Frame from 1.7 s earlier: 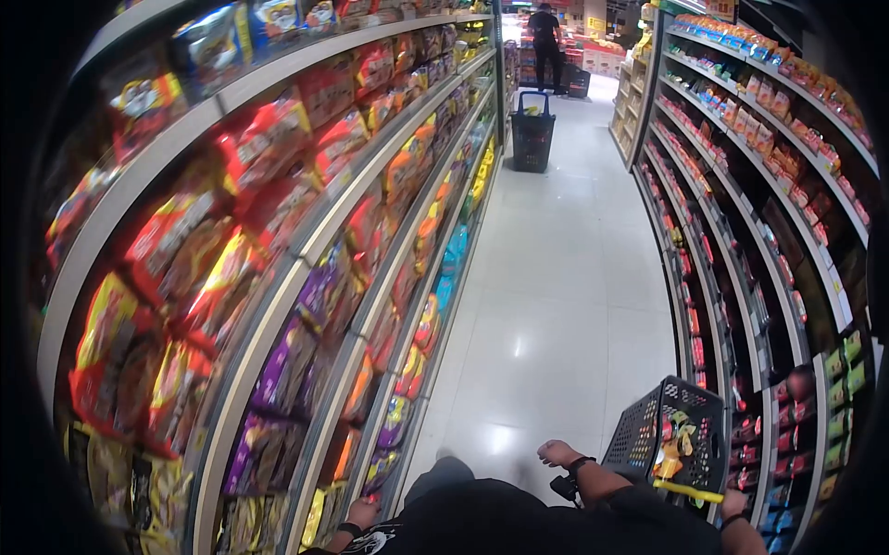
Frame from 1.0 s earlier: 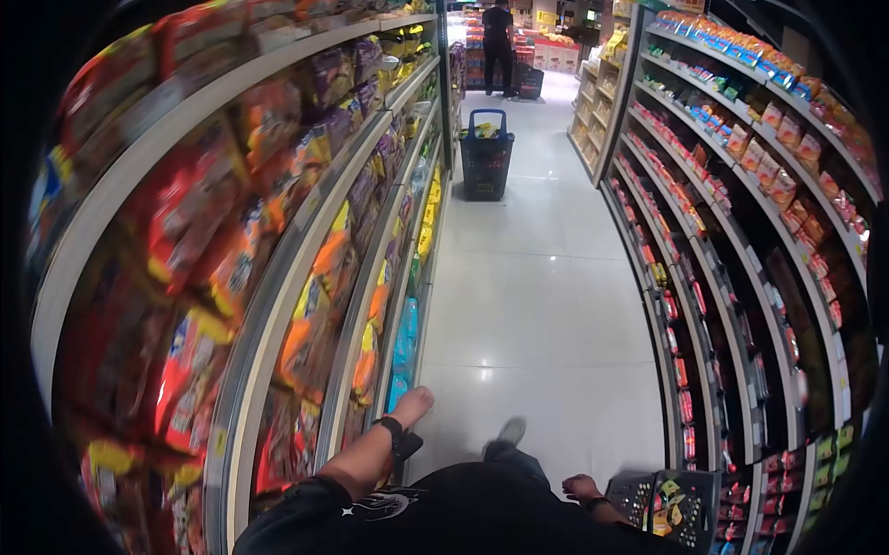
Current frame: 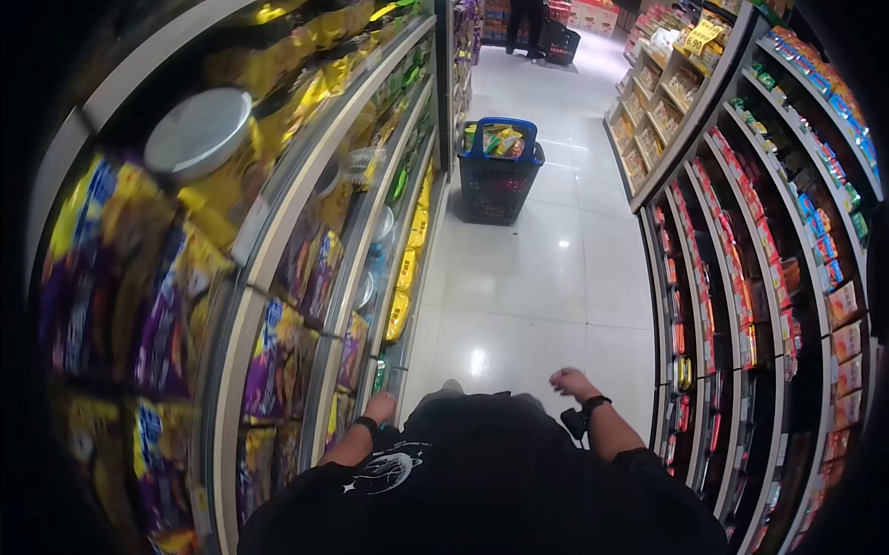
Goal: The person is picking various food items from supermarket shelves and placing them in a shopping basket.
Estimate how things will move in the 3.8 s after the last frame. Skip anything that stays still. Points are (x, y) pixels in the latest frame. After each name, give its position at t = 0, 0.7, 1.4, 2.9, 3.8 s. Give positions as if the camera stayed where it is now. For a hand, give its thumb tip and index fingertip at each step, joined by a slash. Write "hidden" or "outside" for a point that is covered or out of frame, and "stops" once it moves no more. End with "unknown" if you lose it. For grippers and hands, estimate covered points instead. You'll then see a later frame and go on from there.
black shopping basket with blue handle: (497, 178) (493, 167) (489, 189) (462, 344) (425, 444)
left hand: (393, 397)/(391, 401) (438, 364)/(439, 373) (521, 333)/(525, 338) (596, 535)/(600, 530) outside
right hand: (552, 377)/(551, 381) (534, 125)/(538, 113) (504, 149)/(503, 149) (468, 447)/(460, 443) outside

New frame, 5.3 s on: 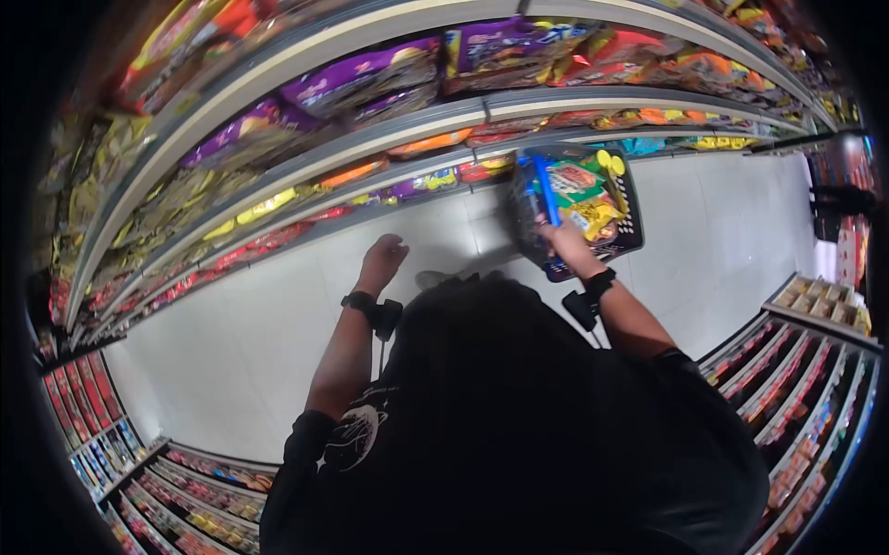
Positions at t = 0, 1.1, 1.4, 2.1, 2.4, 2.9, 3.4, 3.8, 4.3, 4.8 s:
black shopping basket with blue handle: (576, 211) (428, 319) (360, 357) (205, 415) (195, 412) (168, 409) (158, 425) (148, 414) (127, 400) (120, 395)
left hand: (407, 251)/(400, 241) (363, 274)/(364, 259) (305, 301)/(303, 289) (198, 393)/(197, 388) (179, 390)/(177, 388) (165, 420)/(158, 408) (184, 453)/(187, 453) (181, 452)/(184, 452) (149, 433)/(151, 432) (154, 428)/(155, 428)
right hand: (538, 227)/(540, 220) (362, 301)/(382, 291) (298, 332)/(317, 323) (207, 412)/(218, 405) (194, 411)/(199, 402) (176, 413)/(173, 405) (156, 403)/(153, 397) (143, 389)/(141, 382) (126, 377)/(126, 378) (126, 389)/(128, 388)

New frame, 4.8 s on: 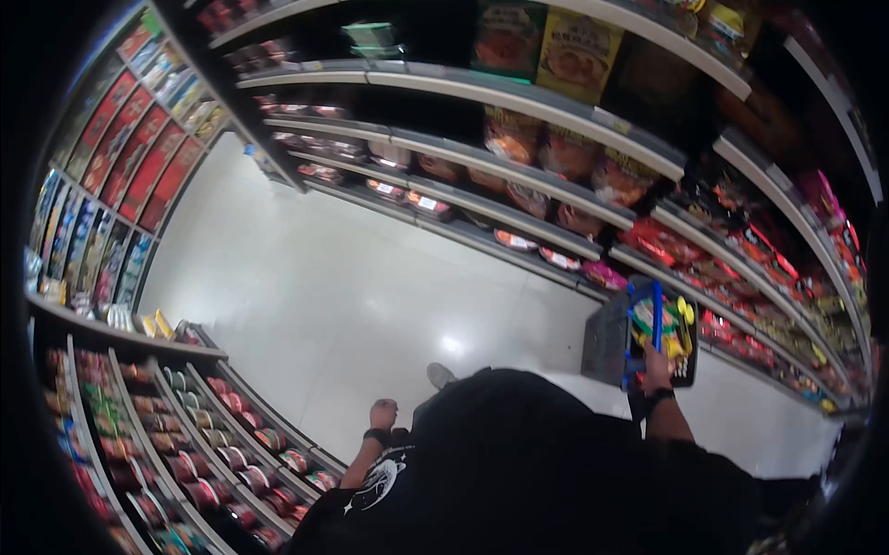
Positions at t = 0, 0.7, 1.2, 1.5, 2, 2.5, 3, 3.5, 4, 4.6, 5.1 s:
black shopping basket with blue handle: (642, 337) (546, 330) (503, 278) (487, 257) (482, 233) (447, 214) (459, 224) stops
green rice noodle pouch: (647, 316) (647, 316) (647, 316) (647, 316) (498, 228) (449, 157) (398, 86) (397, 110) (427, 102) (477, 24) (495, 37)
left hand: (393, 401)/(394, 403) (349, 342)/(351, 340) (345, 314)/(346, 311) (414, 251)/(417, 244) (421, 216)/(421, 213) (401, 181)/(407, 169) (393, 118)/(410, 124) (396, 98)/(412, 102) (407, 120)/(422, 129) (466, 42)/(472, 44) (476, 54)/(467, 64)
right hand: (647, 341)/(647, 344) (507, 269)/(516, 260) (425, 242)/(439, 239) (466, 258)/(462, 268) (486, 241)/(485, 242) (468, 158)/(462, 154) (372, 97)/(362, 92) (409, 127)/(454, 121) (434, 147)/(446, 142) (491, 279)/(485, 283) (440, 370)/(439, 370)

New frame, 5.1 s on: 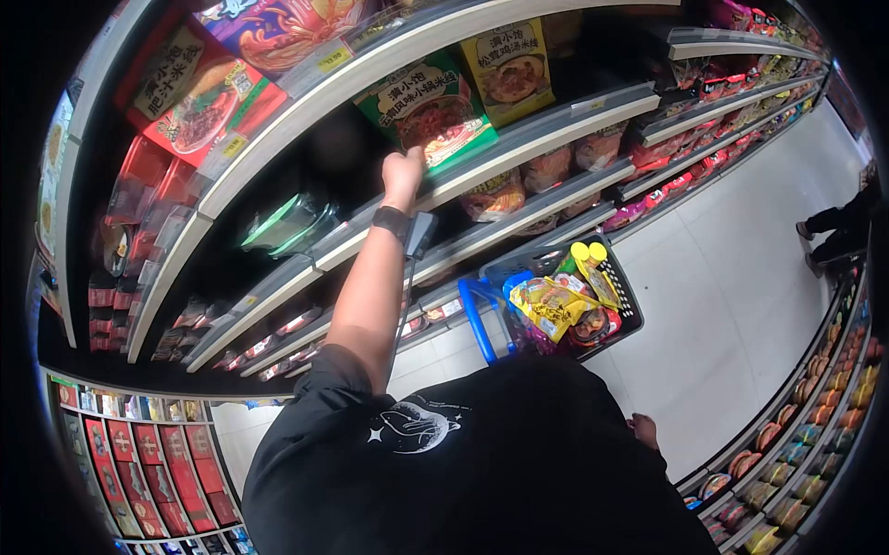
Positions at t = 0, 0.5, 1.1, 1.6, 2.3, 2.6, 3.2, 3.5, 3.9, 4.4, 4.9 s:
green rice noodle pouch: (428, 111) (445, 132) stops
large yellow snail noodle bag: (549, 305) (549, 305) (549, 305) (561, 284) (597, 303) (576, 336) (555, 341) (587, 300) (638, 137) (618, 60) (573, 55)
left hand: (418, 147)/(413, 166) (419, 170)/(392, 159) (442, 439)/(439, 441) (470, 414)/(469, 413) (568, 350)/(571, 290) (539, 338)/(556, 328) (520, 341)/(537, 331) (550, 315)/(559, 310) (600, 224)/(600, 217) (573, 377)/(569, 380) (587, 405)/(581, 409)
right hand: (634, 415)/(633, 415) (632, 368)/(630, 370) (566, 321)/(565, 331) (564, 293)/(563, 294) (640, 269)/(668, 277) (633, 212)/(617, 226) (575, 393)/(574, 357) (615, 321)/(609, 322) (671, 154)/(656, 151) (637, 44)/(629, 48) (589, 41)/(586, 30)

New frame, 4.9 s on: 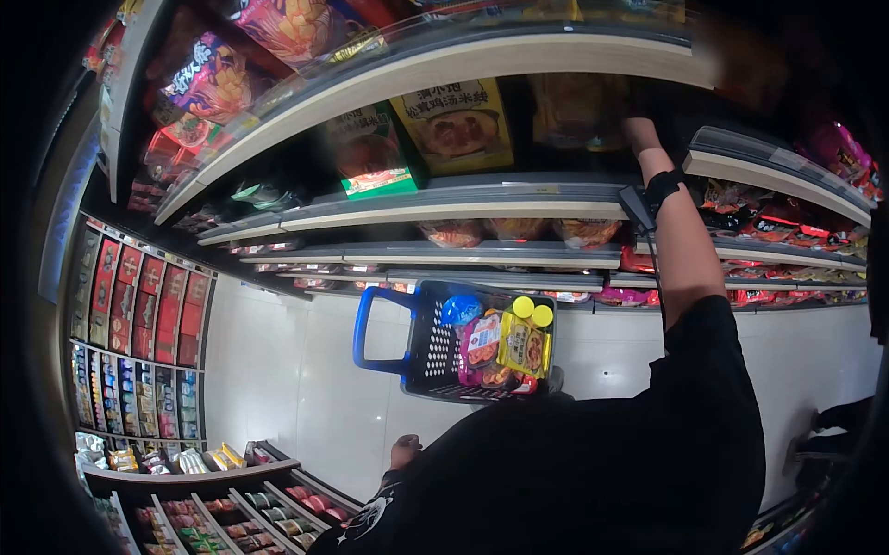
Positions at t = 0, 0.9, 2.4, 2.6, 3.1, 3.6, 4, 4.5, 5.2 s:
yellow chicken soup rice noodle pouch: (524, 345) (524, 345) (447, 339) (440, 330) (427, 303) (427, 133) (457, 135) (434, 183) (434, 183)
left hand: (415, 437)/(415, 437) (431, 458)/(431, 458) (414, 340)/(431, 344) (381, 331)/(408, 334) (351, 319)/(378, 311) (392, 429)/(388, 427) (384, 436)/(386, 438) (396, 428)/(396, 428) (385, 517)/(386, 516)
right hand: (608, 102)/(615, 86) (522, 318)/(525, 317) (407, 314)/(405, 296) (444, 331)/(470, 298) (432, 351)/(443, 317) (465, 152)/(476, 127) (493, 142)/(514, 151) (496, 181)/(515, 160) (527, 331)/(537, 315)

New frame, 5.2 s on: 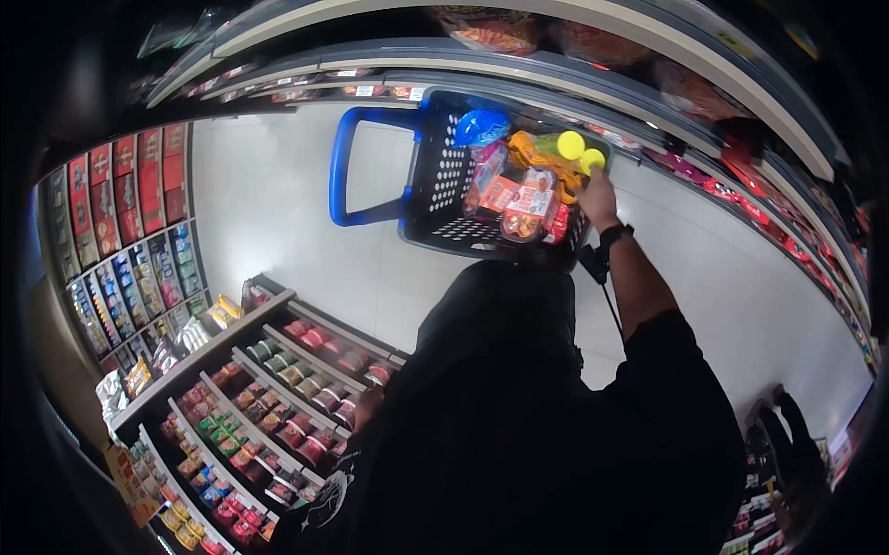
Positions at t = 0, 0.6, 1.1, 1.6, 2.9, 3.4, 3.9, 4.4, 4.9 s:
twin pack of green and yellow chip cans: (572, 154) (552, 152) (492, 253) (270, 323) (183, 302) (154, 272) (153, 235) (142, 188) (115, 137)
left hand: (383, 397)/(384, 396) (375, 411)/(377, 412) (390, 302)/(372, 266) (246, 346)/(249, 322) (176, 321)/(179, 312) (149, 291)/(153, 277) (143, 241)/(145, 237) (135, 203)/(137, 189) (114, 150)/(112, 142)
right hand: (575, 186)/(592, 168) (550, 167)/(566, 149) (509, 270)/(516, 229) (257, 332)/(258, 292) (174, 304)/(178, 298) (149, 278)/(155, 289) (142, 227)/(147, 230) (133, 199)/(135, 182) (156, 159)/(161, 150)

